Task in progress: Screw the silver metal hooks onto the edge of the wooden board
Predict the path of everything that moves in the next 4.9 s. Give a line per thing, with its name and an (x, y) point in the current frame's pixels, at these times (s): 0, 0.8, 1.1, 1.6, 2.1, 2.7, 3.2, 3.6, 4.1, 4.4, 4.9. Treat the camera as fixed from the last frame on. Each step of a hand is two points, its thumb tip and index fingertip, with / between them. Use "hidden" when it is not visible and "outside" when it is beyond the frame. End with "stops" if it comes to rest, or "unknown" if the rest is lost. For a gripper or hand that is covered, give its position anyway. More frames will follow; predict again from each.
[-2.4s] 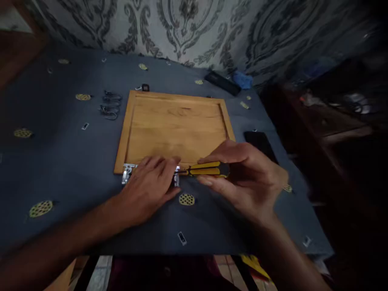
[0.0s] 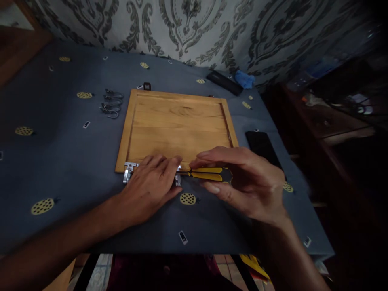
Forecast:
yellow and black screwdriver: (205, 173) (203, 171) (203, 171) (224, 168) (210, 167) (206, 173) (219, 167) (223, 165) (211, 167) (209, 172) (208, 172)
right hand: (200, 186)/(198, 162) (192, 174)/(196, 166) (191, 173)/(199, 167) (219, 169)/(220, 160) (203, 169)/(206, 162) (200, 182)/(193, 167) (217, 171)/(209, 158) (216, 167)/(215, 158) (203, 170)/(204, 161) (196, 175)/(204, 167) (194, 173)/(202, 169)

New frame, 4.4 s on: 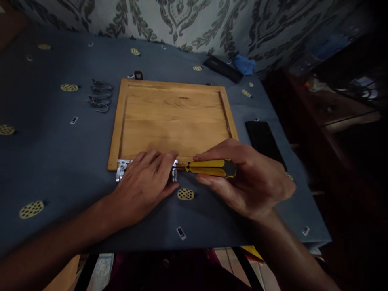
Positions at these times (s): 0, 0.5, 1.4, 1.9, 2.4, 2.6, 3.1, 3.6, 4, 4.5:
yellow and black screwdriver: (205, 167) (204, 168) (224, 148) (215, 126) (218, 148) (215, 150) (206, 161) (199, 153) (200, 151) (193, 157)
right hand: (191, 172)/(199, 162) (189, 169)/(197, 165) (221, 145)/(227, 139) (230, 114)/(227, 120) (218, 144)/(221, 143) (213, 146)/(219, 145) (201, 172)/(193, 155) (189, 160)/(187, 149) (196, 153)/(192, 147) (204, 129)/(192, 155)

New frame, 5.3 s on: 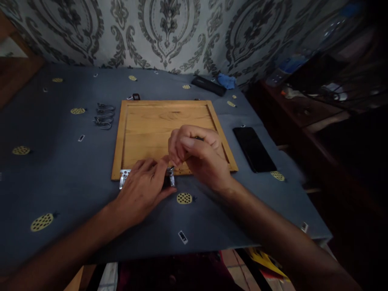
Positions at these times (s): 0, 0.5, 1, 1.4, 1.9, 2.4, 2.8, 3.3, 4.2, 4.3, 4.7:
yellow and black screwdriver: (185, 157) (186, 158) (187, 159) (183, 160) (186, 161) (188, 161) (206, 158) (195, 163) (181, 163) (182, 163) (198, 164)
left hand: (172, 186)/(173, 162) (173, 185)/(170, 171) (174, 186)/(172, 162) (174, 183)/(172, 161) (173, 185)/(172, 162) (172, 184)/(172, 163) (173, 185)/(171, 159) (172, 184)/(173, 162) (174, 184)/(171, 167) (174, 185)/(172, 163) (172, 184)/(172, 159)
right hand: (176, 137)/(188, 163) (165, 141)/(196, 167) (183, 122)/(176, 122) (178, 126)/(172, 125) (180, 124)/(171, 125) (181, 121)/(177, 125) (214, 111)/(207, 113) (196, 125)/(189, 128) (166, 142)/(153, 149) (177, 135)/(161, 144) (203, 127)/(189, 133)

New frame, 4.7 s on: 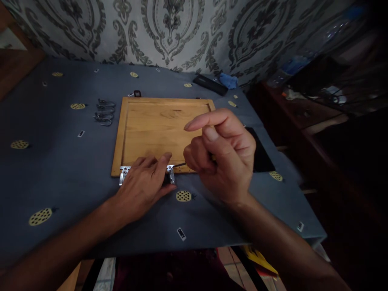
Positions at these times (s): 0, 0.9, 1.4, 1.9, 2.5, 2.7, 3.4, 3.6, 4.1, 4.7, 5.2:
yellow and black screwdriver: (201, 159) (211, 143) (209, 162) (200, 164) (184, 166) (185, 166) (197, 162) (196, 162) (200, 156) (199, 158) (196, 158)
right hand: (207, 123)/(193, 128) (233, 108)/(231, 110) (225, 127)/(217, 131) (208, 129)/(199, 135) (183, 137)/(166, 153) (182, 137)/(168, 152) (204, 134)/(192, 138) (204, 134)/(189, 138) (210, 125)/(198, 129) (211, 125)/(201, 132) (206, 126)/(195, 133)

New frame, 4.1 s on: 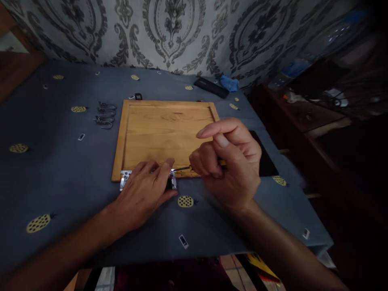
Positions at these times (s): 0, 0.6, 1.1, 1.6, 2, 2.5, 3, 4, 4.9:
yellow and black screwdriver: (205, 166) (205, 167) (202, 166) (200, 167) (210, 164) (209, 157) (193, 148) (190, 146) (190, 145)
silver metal hook: (104, 125) (104, 125) (104, 125) (104, 125) (104, 125) (104, 125) (104, 125) (104, 125) (82, 122)
left hand: (174, 189)/(174, 162) (174, 187)/(174, 162) (173, 187)/(174, 162) (173, 188)/(175, 164) (174, 188)/(175, 163) (173, 188)/(175, 164) (170, 179)/(166, 154) (83, 127)/(80, 123) (97, 128)/(93, 121)
right hand: (215, 132)/(204, 138) (216, 133)/(206, 140) (210, 133)/(200, 142) (209, 131)/(198, 137) (224, 123)/(216, 132) (233, 117)/(225, 123) (215, 123)/(210, 122) (229, 133)/(220, 133) (224, 136)/(215, 136)

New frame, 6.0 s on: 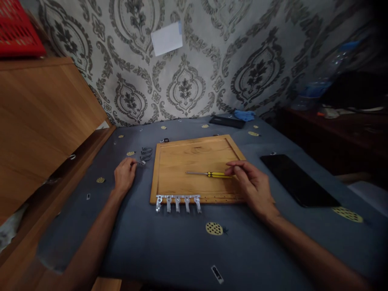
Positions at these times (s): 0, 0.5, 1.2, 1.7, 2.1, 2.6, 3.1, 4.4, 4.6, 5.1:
silver metal hook: (141, 163) (183, 166) (205, 186) (212, 202) (208, 202) (208, 201) (210, 200) (209, 203) stops
left hand: (139, 162)/(137, 160) (175, 171)/(175, 172) (203, 179)/(202, 177) (192, 182)/(192, 177) (205, 216)/(207, 190) (206, 216)/(210, 189) (207, 215)/(210, 187) (209, 210)/(207, 185) stops
right hand: (234, 166)/(227, 166) (216, 187)/(207, 176) (210, 193)/(213, 198) (210, 209)/(215, 218) (209, 209)/(212, 219) (209, 208)/(212, 218) (209, 205)/(214, 216) (224, 209)/(208, 202) (222, 208)/(210, 204) (220, 208)/(210, 207)

